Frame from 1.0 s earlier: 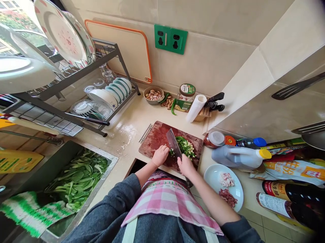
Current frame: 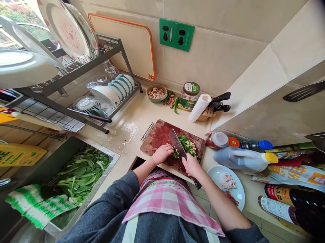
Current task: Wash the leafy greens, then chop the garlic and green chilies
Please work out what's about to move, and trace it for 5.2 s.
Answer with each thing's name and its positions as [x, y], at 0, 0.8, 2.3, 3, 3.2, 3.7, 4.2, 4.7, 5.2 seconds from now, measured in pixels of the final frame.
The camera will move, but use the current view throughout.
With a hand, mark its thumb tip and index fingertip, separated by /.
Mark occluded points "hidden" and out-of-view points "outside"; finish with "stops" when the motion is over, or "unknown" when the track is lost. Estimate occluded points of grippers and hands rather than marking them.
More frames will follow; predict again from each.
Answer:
cleaver with black handle: [180, 148] [179, 148] [179, 150] [183, 152] [181, 154] [183, 150] [175, 147] [171, 149] [162, 141]
left hand: [173, 155]/[174, 153] [172, 155]/[172, 155] [172, 152]/[173, 154] [165, 148]/[166, 147] [154, 149]/[156, 148] [151, 164]/[152, 162] [140, 179]/[142, 175] [125, 179]/[128, 175] [116, 183]/[120, 179]
right hand: [183, 158]/[184, 160] [181, 158]/[181, 160] [182, 160]/[182, 162] [184, 163]/[184, 166] [184, 163]/[184, 167] [188, 161]/[188, 164] [180, 157]/[181, 159] [173, 157]/[174, 160] [156, 156]/[159, 150]

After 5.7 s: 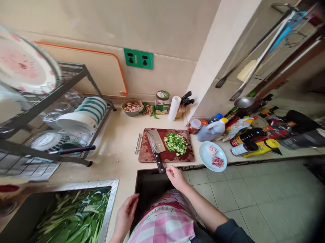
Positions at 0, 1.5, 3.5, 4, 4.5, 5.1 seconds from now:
pile of leafy greens: [75, 217] [75, 217] [69, 240] [74, 234] [79, 231] [72, 234]
left hand: [138, 201]/[139, 196] outside unknown
right hand: [169, 173]/[168, 173] [170, 228]/[170, 218] outside/[48, 242] [58, 227]/[62, 212] [68, 220]/[75, 214] [60, 224]/[67, 220]

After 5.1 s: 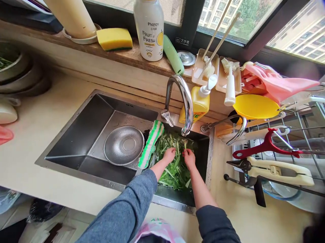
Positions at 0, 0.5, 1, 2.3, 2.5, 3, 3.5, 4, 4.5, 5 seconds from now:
left hand: [175, 151]/[177, 149] [177, 146]/[177, 147] [173, 148]/[172, 152] [172, 148]/[170, 148] [170, 146]/[169, 145] [173, 142]/[170, 144] [170, 148]/[168, 148] [177, 143]/[173, 144] [174, 148]/[171, 148] [177, 155]/[173, 153]
right hand: [182, 150]/[181, 149] [177, 151]/[177, 155] [179, 156]/[176, 157] unknown

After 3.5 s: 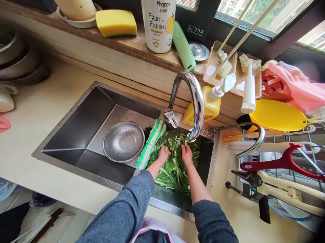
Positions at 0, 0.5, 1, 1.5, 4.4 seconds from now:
left hand: [171, 149]/[169, 148] [178, 145]/[175, 145] [176, 149]/[172, 149] [178, 157]/[174, 154] [172, 152]/[169, 151]
right hand: [182, 147]/[181, 147] [176, 149]/[176, 151] [179, 159]/[180, 160] [175, 162]/[175, 162] [183, 156]/[180, 157]

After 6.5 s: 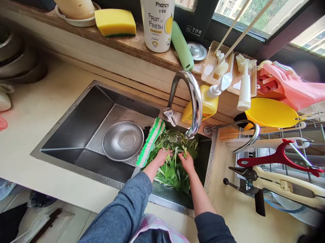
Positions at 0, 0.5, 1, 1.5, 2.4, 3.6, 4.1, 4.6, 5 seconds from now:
left hand: [173, 150]/[170, 149] [177, 149]/[174, 149] [176, 152]/[174, 153] [172, 154]/[169, 155] [171, 151]/[170, 152] [177, 160]/[173, 152] [175, 157]/[170, 155] [177, 157]/[177, 156] [177, 159]/[176, 158]

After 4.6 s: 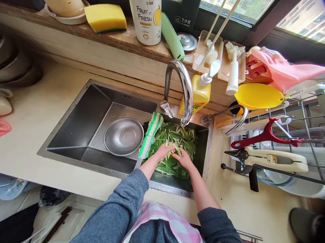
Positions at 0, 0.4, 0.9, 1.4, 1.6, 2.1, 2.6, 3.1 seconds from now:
handful of dark green leaves: hidden hidden hidden [179, 165] [187, 164] [195, 159] [125, 136] [125, 137]
handful of pale green stems: hidden hidden [171, 153] [170, 150] [167, 150] [151, 169] [101, 165] [125, 160]
left hand: [176, 147]/[176, 146] [177, 149]/[175, 148] [178, 151]/[176, 152] [175, 149]/[173, 150] [173, 152]/[171, 149] [155, 162]/[158, 159] [101, 154]/[104, 150] [129, 153]/[131, 148]
right hand: [174, 155]/[174, 152] [178, 151]/[175, 155] [176, 154]/[175, 158] [182, 150]/[181, 153] [190, 152]/[190, 154] [191, 146]/[193, 148] [119, 135]/[124, 130] [144, 145]/[143, 143]

